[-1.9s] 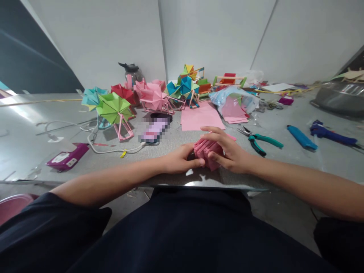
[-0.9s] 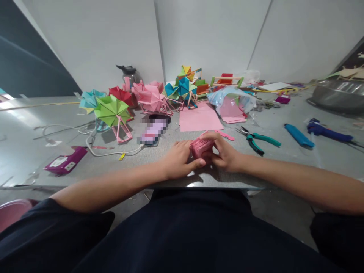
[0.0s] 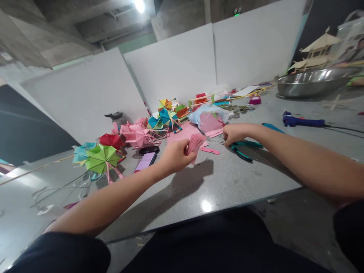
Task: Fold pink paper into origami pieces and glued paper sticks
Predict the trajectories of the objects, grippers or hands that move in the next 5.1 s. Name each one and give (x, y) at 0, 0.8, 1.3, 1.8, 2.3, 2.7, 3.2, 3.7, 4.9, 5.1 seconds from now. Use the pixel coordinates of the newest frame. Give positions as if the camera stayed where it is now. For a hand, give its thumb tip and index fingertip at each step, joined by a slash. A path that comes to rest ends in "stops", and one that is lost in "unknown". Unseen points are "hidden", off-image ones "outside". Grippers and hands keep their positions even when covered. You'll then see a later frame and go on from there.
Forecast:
stack of small pink paper pieces: (195, 143) (229, 143) (217, 150) stops
teal-handled pliers: (236, 146) (241, 140) stops
large pink paper sheet: (182, 133) (182, 133) (182, 133) (182, 133) (182, 133) (185, 141) (183, 141) (180, 142) (140, 180) (143, 177)
left hand: (193, 153)/(192, 154) (238, 148)/(233, 148) (207, 140)/(211, 140) (187, 152)/(186, 150) (189, 151)/(190, 152) (190, 149)/(189, 150) (193, 149)/(189, 148) (192, 149)/(189, 147) (180, 180)/(178, 188) (186, 186)/(178, 189)
right hand: (226, 147)/(233, 142) (233, 135)/(241, 133) (227, 140)/(240, 137) unknown

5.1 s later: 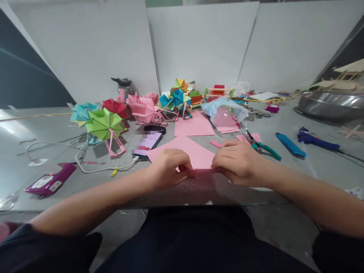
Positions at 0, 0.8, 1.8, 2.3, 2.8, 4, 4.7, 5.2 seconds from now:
large pink paper sheet: (188, 153) (206, 119) (175, 127) (179, 101) hidden hidden hidden hidden
left hand: (197, 173)/(186, 174) (178, 162)/(175, 138) (173, 158)/(171, 158) (177, 165)/(187, 152) (202, 151)/(193, 142) (206, 155)/(207, 156) (207, 158)/(204, 155) (200, 145)/(194, 138)
right hand: (217, 165)/(214, 172) (224, 144)/(229, 148) (219, 146)/(223, 153) (226, 121)/(225, 125) (223, 137)/(210, 125) (199, 138)/(204, 125) (204, 134)/(208, 129) (195, 146)/(198, 136)

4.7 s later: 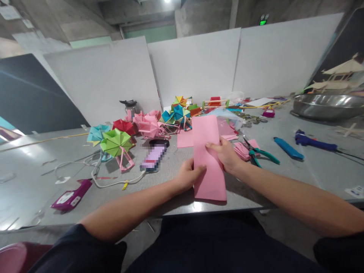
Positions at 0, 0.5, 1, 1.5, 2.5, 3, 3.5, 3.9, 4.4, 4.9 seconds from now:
large pink paper sheet: (208, 158) (205, 166) (205, 173) (211, 176) (211, 174) (211, 170) (207, 169) (202, 164) (201, 171) (194, 136)
left hand: (208, 166)/(206, 164) (200, 155)/(195, 149) (193, 152)/(192, 150) (185, 146)/(181, 143) (176, 148)/(176, 151) (181, 140)/(179, 146) (179, 140)/(178, 147) (178, 141)/(182, 146) (193, 146)/(193, 149) (185, 125)/(186, 125)
right hand: (203, 145)/(207, 139) (196, 157)/(199, 147) (194, 166)/(193, 155) (198, 164)/(194, 157) (202, 162)/(192, 159) (202, 160)/(191, 161) (200, 157)/(190, 162) (195, 154)/(190, 155) (195, 162)/(196, 154) (192, 146)/(194, 137)

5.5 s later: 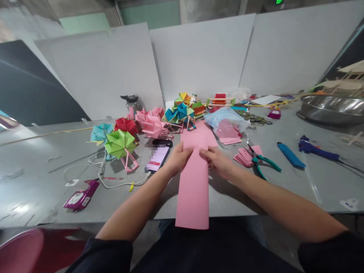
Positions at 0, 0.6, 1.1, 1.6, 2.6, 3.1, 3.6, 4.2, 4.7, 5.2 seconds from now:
large pink paper sheet: (195, 174) (205, 186) (205, 187) (205, 185) (203, 181) (200, 174) (200, 169) (200, 168) (200, 168) (200, 161)
left hand: (196, 148)/(194, 146) (198, 154)/(200, 154) (199, 153)/(199, 159) (197, 152)/(198, 156) unknown
right hand: (196, 152)/(197, 152) (198, 154)/(199, 154) (198, 155)/(198, 154) (200, 150)/(202, 152) (204, 143)/(209, 151) (206, 142)/(212, 151) (207, 141)/(212, 151) (211, 140)/(217, 149) (209, 141)/(216, 151) (207, 142)/(214, 152)

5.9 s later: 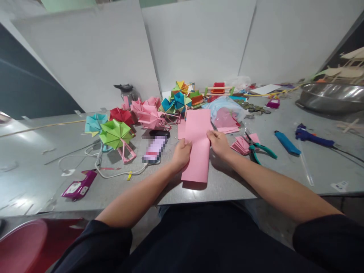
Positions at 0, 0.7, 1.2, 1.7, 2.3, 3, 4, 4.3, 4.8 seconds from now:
large pink paper sheet: (197, 144) (193, 139) (195, 130) (191, 128) (185, 126) (184, 123) (180, 123) (198, 139) (195, 153)
right hand: (206, 130)/(213, 141) (201, 134)/(209, 145) (204, 132)/(211, 142) (201, 135)/(207, 144) (198, 138)/(206, 147) (199, 137)/(207, 147) (195, 140)/(202, 151) (200, 133)/(203, 140) (211, 135)/(214, 134)

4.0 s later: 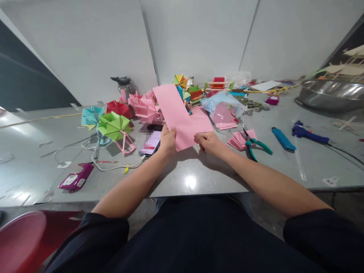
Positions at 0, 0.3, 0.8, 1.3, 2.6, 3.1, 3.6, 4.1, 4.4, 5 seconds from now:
large pink paper sheet: (177, 118) (195, 133) (192, 148) (186, 157) (184, 166) (184, 165) (183, 164) (184, 162) (184, 162) (186, 159)
small flat pink creasing tool: (220, 145) (220, 145) (220, 145) (220, 145) (208, 138) (201, 153) (211, 140) (198, 154) (189, 166) (175, 189)
left hand: (176, 126)/(174, 122) (192, 138)/(193, 133) (182, 147)/(182, 148) (185, 147)/(188, 143) (198, 161)/(199, 148) (198, 159)/(198, 145) (197, 156)/(198, 144) (193, 150)/(197, 142) stops
right hand: (192, 134)/(199, 145) (197, 127)/(200, 135) (208, 131)/(212, 129) (206, 133)/(207, 134) (209, 133)/(205, 134) (201, 151)/(205, 154) (212, 138)/(214, 140) (198, 153)/(202, 158) (191, 166)/(193, 170) (175, 189)/(181, 193)

